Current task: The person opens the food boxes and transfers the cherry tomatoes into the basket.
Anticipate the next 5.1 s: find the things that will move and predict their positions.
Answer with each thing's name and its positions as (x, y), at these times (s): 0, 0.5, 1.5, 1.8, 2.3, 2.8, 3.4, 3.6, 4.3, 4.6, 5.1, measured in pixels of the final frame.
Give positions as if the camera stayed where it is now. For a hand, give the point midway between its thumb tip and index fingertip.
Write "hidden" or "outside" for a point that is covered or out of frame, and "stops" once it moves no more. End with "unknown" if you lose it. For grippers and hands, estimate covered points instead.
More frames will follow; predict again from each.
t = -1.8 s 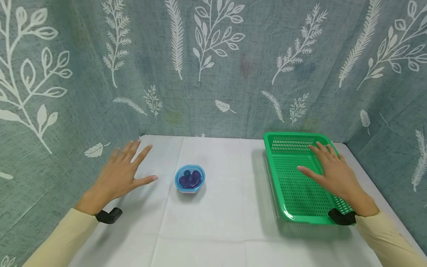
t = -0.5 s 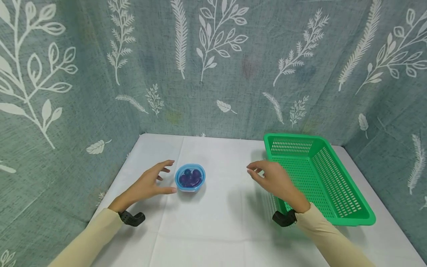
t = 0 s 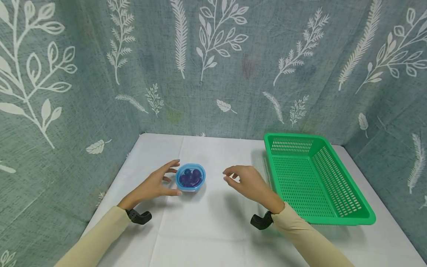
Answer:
right hand: (216, 177) (195, 188) (188, 190) (189, 187) stops

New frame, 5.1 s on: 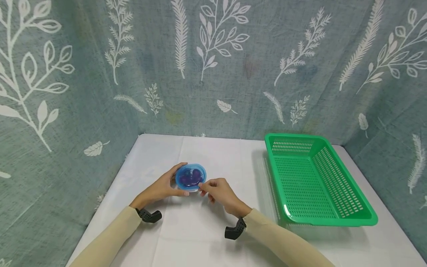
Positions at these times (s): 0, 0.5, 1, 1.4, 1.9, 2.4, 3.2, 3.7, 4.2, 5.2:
blue plastic lid: (191, 177) (193, 173) (210, 161) (222, 156) (229, 155) (232, 158) stops
right hand: (192, 188) (194, 185) (211, 172) (222, 167) (228, 165) (229, 166) (229, 164) (210, 164) (192, 175) (183, 184)

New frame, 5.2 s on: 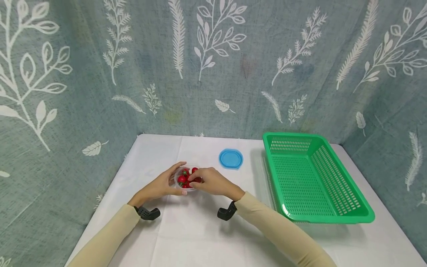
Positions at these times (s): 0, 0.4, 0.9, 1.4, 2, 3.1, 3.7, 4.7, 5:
red cherry tomato: hidden hidden hidden hidden hidden (195, 175) (211, 163) (251, 147) (264, 145)
right hand: (182, 183) (181, 184) (181, 186) (182, 186) (184, 184) (186, 176) (204, 165) (243, 149) (255, 146)

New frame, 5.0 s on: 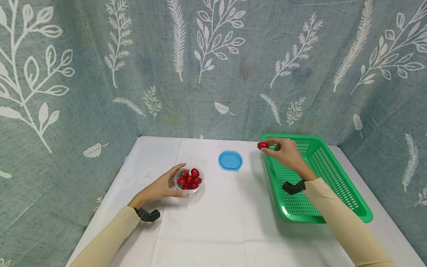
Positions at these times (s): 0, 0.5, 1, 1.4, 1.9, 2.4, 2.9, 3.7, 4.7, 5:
red cherry tomato: (263, 146) (281, 147) (289, 150) (292, 152) (293, 153) (279, 176) stops
right hand: (254, 147) (270, 147) (278, 151) (282, 154) (283, 154) (280, 152) (265, 148) (231, 152) (197, 169) (189, 175)

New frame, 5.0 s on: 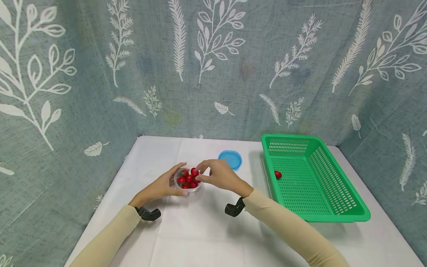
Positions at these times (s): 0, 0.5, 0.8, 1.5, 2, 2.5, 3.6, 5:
red cherry tomato: hidden hidden hidden hidden hidden hidden (193, 181) (227, 159)
right hand: (189, 174) (184, 180) (183, 183) (186, 185) (183, 188) (184, 187) (185, 184) (217, 161)

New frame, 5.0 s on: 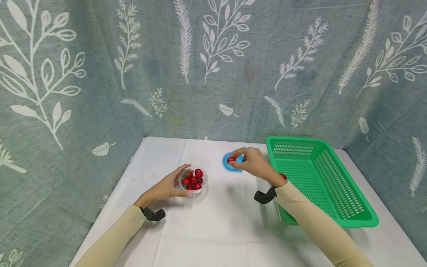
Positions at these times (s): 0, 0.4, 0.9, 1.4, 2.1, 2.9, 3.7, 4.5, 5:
red cherry tomato: (231, 160) (246, 156) (270, 155) (287, 158) (299, 160) (300, 172) stops
right hand: (222, 162) (236, 159) (259, 157) (276, 159) (290, 161) (297, 164) (273, 155) (243, 154) (216, 155)

